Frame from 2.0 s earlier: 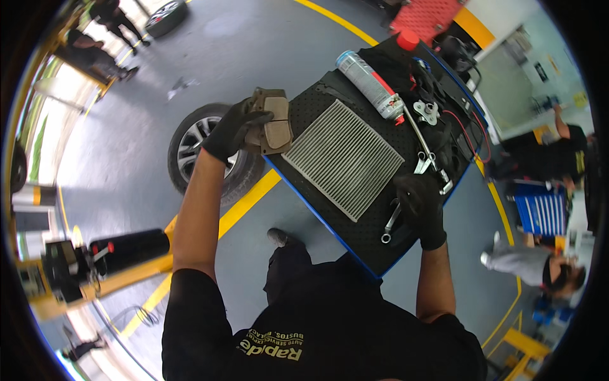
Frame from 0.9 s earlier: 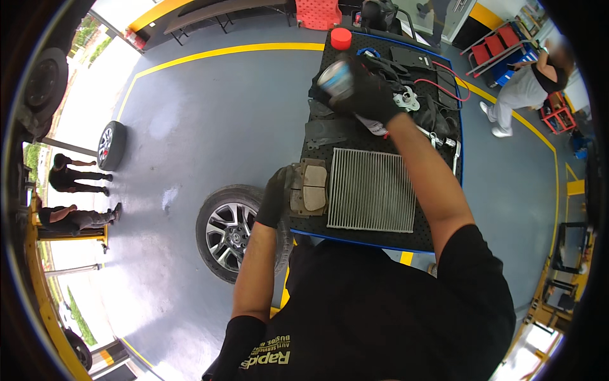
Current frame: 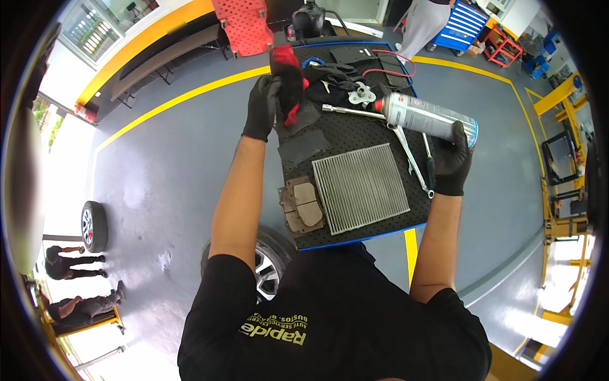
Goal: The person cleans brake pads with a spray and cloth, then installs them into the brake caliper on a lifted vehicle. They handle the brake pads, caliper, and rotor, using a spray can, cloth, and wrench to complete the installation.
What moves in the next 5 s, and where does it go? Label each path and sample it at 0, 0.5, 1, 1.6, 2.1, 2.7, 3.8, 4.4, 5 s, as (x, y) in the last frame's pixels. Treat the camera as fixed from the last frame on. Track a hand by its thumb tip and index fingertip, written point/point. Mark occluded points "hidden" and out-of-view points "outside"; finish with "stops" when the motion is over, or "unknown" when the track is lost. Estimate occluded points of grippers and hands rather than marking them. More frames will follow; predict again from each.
aerosol spray can with red nozzle: (428, 118) (231, 142) (136, 301) (108, 252) (89, 208) (77, 206) (58, 130) hidden hidden
red and black cloth: (288, 84) (156, 182) (105, 338) (94, 253) (86, 214) (69, 214) (33, 214) (25, 212) (22, 218)
left hand: (278, 81)/(283, 75) (184, 168)/(178, 148) (120, 320)/(104, 309) (105, 268)/(96, 264) (104, 207)/(95, 213) (89, 210)/(78, 211) (31, 226)/(32, 212) (23, 213)/(24, 196) (20, 216)/(19, 196)
right hand: (460, 126)/(453, 115) (256, 165)/(270, 124) (149, 284)/(149, 296) (104, 245)/(106, 270) (87, 217)/(82, 198) (70, 204)/(71, 197) (51, 138)/(47, 105) unknown

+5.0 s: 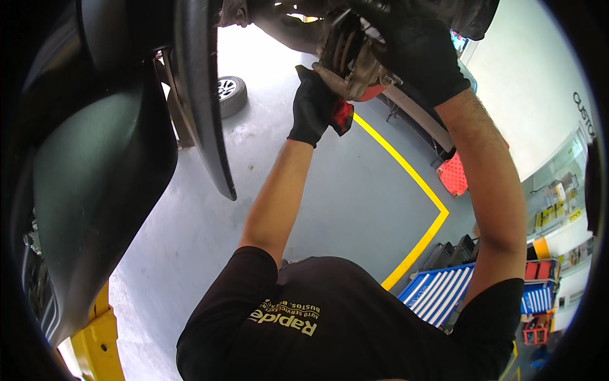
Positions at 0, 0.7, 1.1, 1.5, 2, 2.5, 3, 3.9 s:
aerosol spray can with red nozzle: (415, 56) (367, 38) (444, 47) (447, 80) (429, 86) (388, 144) (387, 72) (372, 197)
red and black cloth: (336, 112) (344, 120) (333, 115) (329, 116) (319, 114) (325, 114) stops
left hand: (299, 71)/(333, 66) (311, 91)/(326, 85) (304, 90)/(322, 82) (301, 91)/(320, 83) (298, 88)/(316, 83) (295, 89)/(313, 84) (301, 93)/(317, 85) (295, 88)/(312, 83)
right hand: (379, 37)/(352, 9) (372, 55)/(332, 13) (418, 18)/outside (437, 48)/(454, 24) (432, 47)/(454, 29) (379, 123)/(402, 103) (382, 71)/(400, 36) (361, 180)/(384, 152)

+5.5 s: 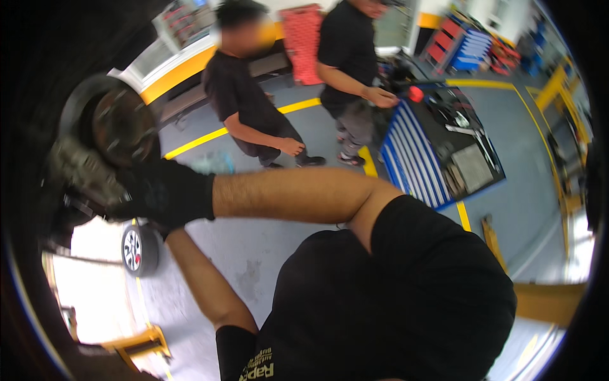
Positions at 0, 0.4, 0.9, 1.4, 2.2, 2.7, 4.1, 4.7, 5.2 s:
aerosol spray can with red nozzle: (198, 168) (352, 213) (413, 270) (447, 279) (509, 177) (505, 168) stops
red and black cloth: hidden (165, 185) (165, 183) (301, 217) (394, 198) (434, 202) (503, 181) (484, 165) (484, 165)
left hand: (161, 174)/(148, 165) (171, 165)/(163, 163) (171, 167)/(169, 160) (290, 204)/(302, 195) (380, 193)/(375, 180) (426, 207)/(414, 199) (505, 192)/(507, 181) (450, 185)/(443, 177) (438, 145)/(435, 132)
right hand: (151, 217)/(116, 213) (347, 222)/(341, 198) (404, 275)/(417, 255) (443, 270)/(461, 253) (509, 169)/(523, 160) (504, 161)/(522, 157) (503, 184)/(500, 179) (482, 191)/(484, 181) (476, 193)/(476, 186)

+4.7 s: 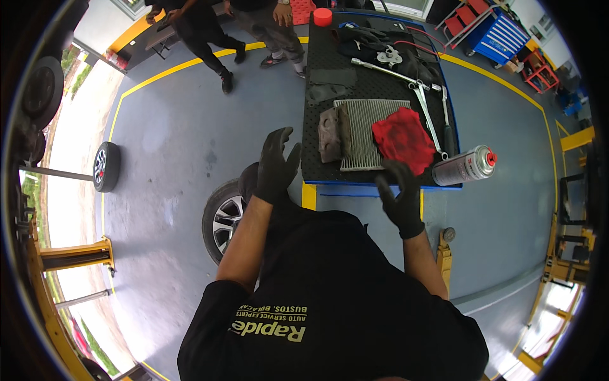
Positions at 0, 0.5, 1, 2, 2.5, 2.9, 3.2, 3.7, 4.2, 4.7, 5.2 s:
red and black cloth: (403, 141) (403, 141) (403, 141) (403, 141) (403, 141) (405, 137) (407, 117) (341, 75) (319, 71) (333, 49) (301, 60)
metal brake pad shims: (332, 78) (337, 76) (339, 67) (353, 98) (347, 101) (337, 97) (350, 97) (334, 100) (333, 90) (332, 80) (307, 49)
left hand: (300, 146)/(291, 129) (333, 86)/(335, 67) (331, 75)/(331, 70) (327, 94)/(327, 84) (323, 116)/(332, 105) (325, 111)/(332, 100) (339, 111)/(345, 90) (335, 110)/(341, 84) (326, 108)/(333, 86) (326, 92)/(328, 70) (284, 63)/(309, 59)
right hand: (376, 183)/(385, 165) (353, 180)/(354, 167) (376, 175)/(379, 160) (364, 104)/(358, 111) (356, 112)/(351, 107) (402, 143)/(405, 132) (411, 108)/(412, 99) (352, 72)/(360, 66) (332, 59)/(341, 47) (330, 47)/(342, 39) (310, 86)/(304, 59)

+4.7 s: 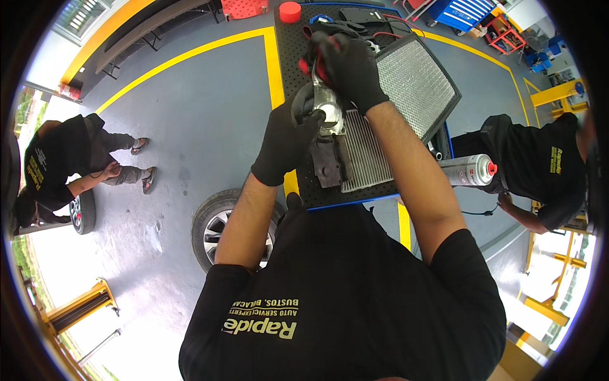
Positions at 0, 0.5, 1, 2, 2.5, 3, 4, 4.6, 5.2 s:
red and black cloth: (321, 61) (290, 87) (317, 110) (311, 97) (318, 82) (314, 81) (314, 86) (388, 129) (391, 132)
metal brake pad shims: (327, 103) (297, 71) (297, 86) (297, 75) (302, 65) (302, 49) (296, 49) (280, 130) (304, 139)
left hand: (321, 118)/(318, 88) (270, 92)/(297, 80) (287, 80)/(294, 73) (290, 75)/(290, 76) (295, 67)/(291, 72) (285, 53)/(284, 44) (271, 54)/(275, 57) (263, 106)/(269, 104) (273, 118)/(285, 118)
right hand: (314, 57)/(327, 45) (305, 116)/(294, 83) (323, 142)/(316, 128) (315, 120)/(300, 105) (318, 105)/(302, 90) (311, 115)/(293, 100) (317, 115)/(303, 104) (389, 154)/(384, 128) (323, 156)/(320, 137)

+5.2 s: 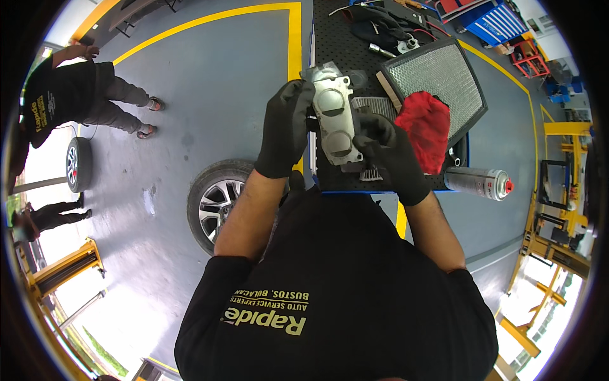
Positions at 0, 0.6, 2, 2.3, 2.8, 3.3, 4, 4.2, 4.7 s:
metal brake pad shims: (335, 118) (345, 117) (349, 131) (361, 133) (351, 96) (362, 109) (364, 120) (364, 120) (363, 108)
left hand: (307, 90)/(317, 92) (328, 102)/(324, 82) (331, 133)/(341, 112) (352, 141)/(354, 119) (363, 115)/(351, 86) (347, 95)/(329, 57) (341, 107)/(348, 62) (343, 109)/(348, 61) (339, 102)/(334, 69)
right hand: (354, 139)/(351, 119) (353, 165)/(363, 114) (380, 100)/(366, 70) (378, 108)/(359, 77) (356, 127)/(354, 97) (371, 100)/(358, 103) (365, 102)/(359, 114) (363, 106)/(356, 102) (364, 119)/(363, 90)

